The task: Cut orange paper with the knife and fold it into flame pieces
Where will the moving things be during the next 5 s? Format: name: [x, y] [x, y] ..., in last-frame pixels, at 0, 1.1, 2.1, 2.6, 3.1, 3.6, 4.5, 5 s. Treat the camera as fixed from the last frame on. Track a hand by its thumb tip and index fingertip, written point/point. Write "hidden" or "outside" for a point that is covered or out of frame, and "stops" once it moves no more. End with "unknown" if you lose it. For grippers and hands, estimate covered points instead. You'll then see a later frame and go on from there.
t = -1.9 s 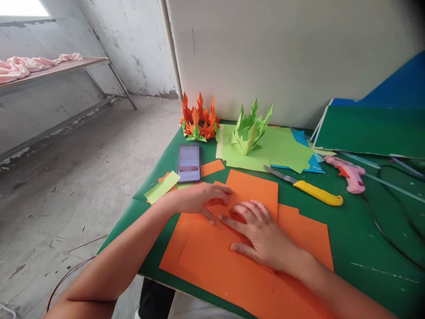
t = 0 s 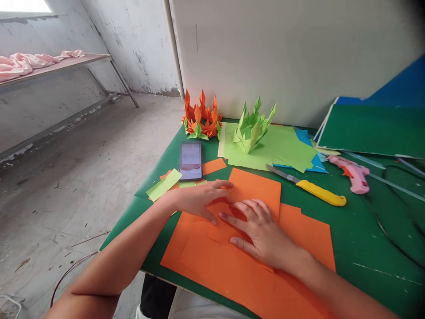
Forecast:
left hand: [219, 224]/[232, 206] [223, 183]/[215, 189] [217, 234]/[220, 240] [205, 250]/[217, 247] [210, 250]/[221, 246] [222, 238]/[220, 247] [229, 235]/[228, 238] [227, 235]/[227, 238]
right hand: [231, 238]/[220, 215] [232, 238]/[220, 215] [230, 238]/[221, 213] [231, 238]/[222, 213] [229, 238]/[221, 212] [230, 235]/[220, 212] [273, 192]/[277, 171] [281, 181]/[286, 163]

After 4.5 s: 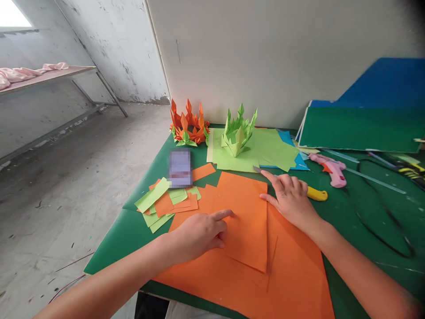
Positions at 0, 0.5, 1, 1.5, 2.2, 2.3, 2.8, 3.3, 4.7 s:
yellow utility knife: [311, 192] [311, 192] [311, 192] [311, 192] [311, 192] [311, 192] [311, 192] [311, 192] [294, 212]
folded orange paper sheet: [241, 216] [242, 217] [242, 216] [241, 217] [242, 217] [242, 217] [239, 215] [239, 215] [229, 196]
left hand: [221, 241]/[221, 244] [220, 242]/[219, 244] [222, 243]/[219, 246] [222, 242]/[220, 245] [223, 243]/[219, 245] [222, 243]/[220, 246] [227, 245]/[228, 252] [229, 247]/[233, 256] [235, 223]/[237, 220]
right hand: [262, 193]/[264, 173] [269, 182]/[272, 164] [270, 184]/[277, 166] [269, 232]/[264, 207] [268, 262]/[253, 231] [268, 274]/[252, 234] [262, 208]/[263, 185] [260, 198]/[268, 172] [303, 216]/[286, 204]

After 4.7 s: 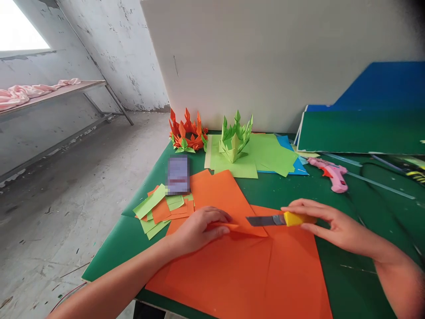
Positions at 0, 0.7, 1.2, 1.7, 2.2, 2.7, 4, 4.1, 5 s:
yellow utility knife: [290, 219] [295, 234] [289, 238] [291, 239] [295, 239] [300, 232] [291, 226] stops
folded orange paper sheet: [224, 202] [226, 206] [225, 210] [226, 214] [226, 213] [226, 214] [231, 225] [231, 225] [235, 231]
left hand: [229, 230]/[232, 227] [231, 214]/[231, 219] [237, 224]/[235, 226] [241, 215]/[245, 207] [243, 219]/[249, 202] [243, 219]/[250, 201] [245, 222]/[250, 203] [246, 222]/[249, 200] [237, 209]/[241, 198]
right hand: [299, 223]/[283, 211] [307, 241]/[285, 222] [299, 243]/[276, 227] [295, 249]/[274, 223] [293, 243]/[277, 227] [297, 235]/[279, 219] [290, 227]/[275, 216] stops

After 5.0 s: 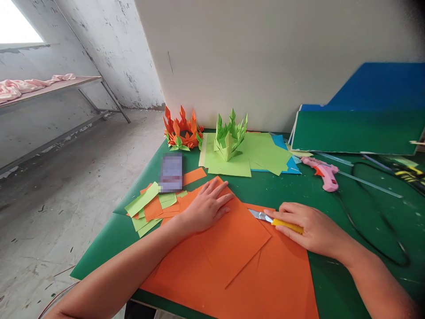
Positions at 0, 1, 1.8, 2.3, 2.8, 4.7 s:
yellow utility knife: [278, 223] [265, 213] [244, 191] [239, 188] [265, 192] [273, 184]
folded orange paper sheet: [226, 229] [226, 230] [227, 230] [227, 230] [227, 231] [249, 206]
left hand: [229, 208]/[234, 196] [230, 210]/[229, 188] [231, 211]/[225, 186] [230, 210]/[226, 185] [230, 210]/[219, 180] [224, 189]/[226, 185]
right hand: [278, 224]/[264, 213] [266, 214]/[254, 203] [245, 192]/[237, 184] [239, 189]/[232, 181] [267, 192]/[257, 184] [272, 173]/[252, 173]

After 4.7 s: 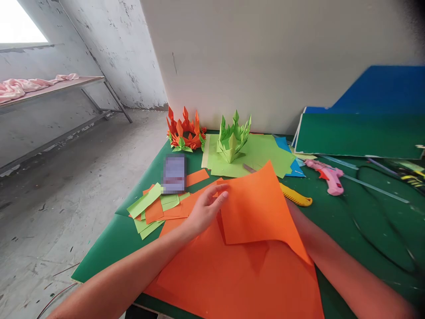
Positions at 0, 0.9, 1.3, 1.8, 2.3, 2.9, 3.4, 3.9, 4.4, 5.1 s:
folded orange paper sheet: [254, 209] [246, 212] [248, 211] [247, 209] [246, 209] [246, 208] [243, 204] [243, 204] [236, 212] [234, 213]
left hand: [228, 191]/[230, 188] [232, 197]/[218, 180] [231, 196]/[216, 182] [229, 194]/[215, 186] [229, 194]/[215, 188] [228, 196]/[227, 191] [226, 195]/[224, 187] [226, 198]/[223, 187] [220, 204]/[221, 194] [215, 205]/[223, 196]
right hand: [277, 176]/[257, 176] [250, 194]/[248, 177] [246, 199]/[250, 178] [246, 198]/[253, 176] [246, 197]/[253, 176] [245, 196]/[254, 177] [246, 199]/[252, 176] [244, 199]/[253, 176] [243, 204]/[243, 179] [236, 219]/[222, 213]

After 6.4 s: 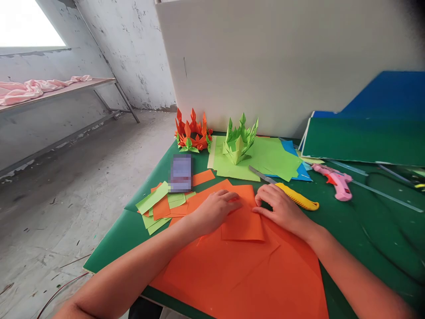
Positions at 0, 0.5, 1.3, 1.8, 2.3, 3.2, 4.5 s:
yellow utility knife: [286, 189] [286, 189] [286, 189] [284, 189] [285, 191] [288, 212] [283, 217]
folded orange paper sheet: [240, 214] [243, 214] [243, 214] [244, 217] [236, 223] [222, 202] [231, 213]
left hand: [224, 211]/[243, 209] [227, 211]/[243, 209] [227, 210]/[243, 208] [246, 234]/[238, 203] [220, 201]/[228, 187] [208, 186]/[209, 179] [219, 201]/[229, 195]
right hand: [253, 207]/[258, 208] [253, 214]/[267, 216] [255, 206]/[270, 209] [280, 198]/[279, 187] [290, 198]/[282, 183] [298, 214]/[279, 210] [291, 221]/[272, 211]

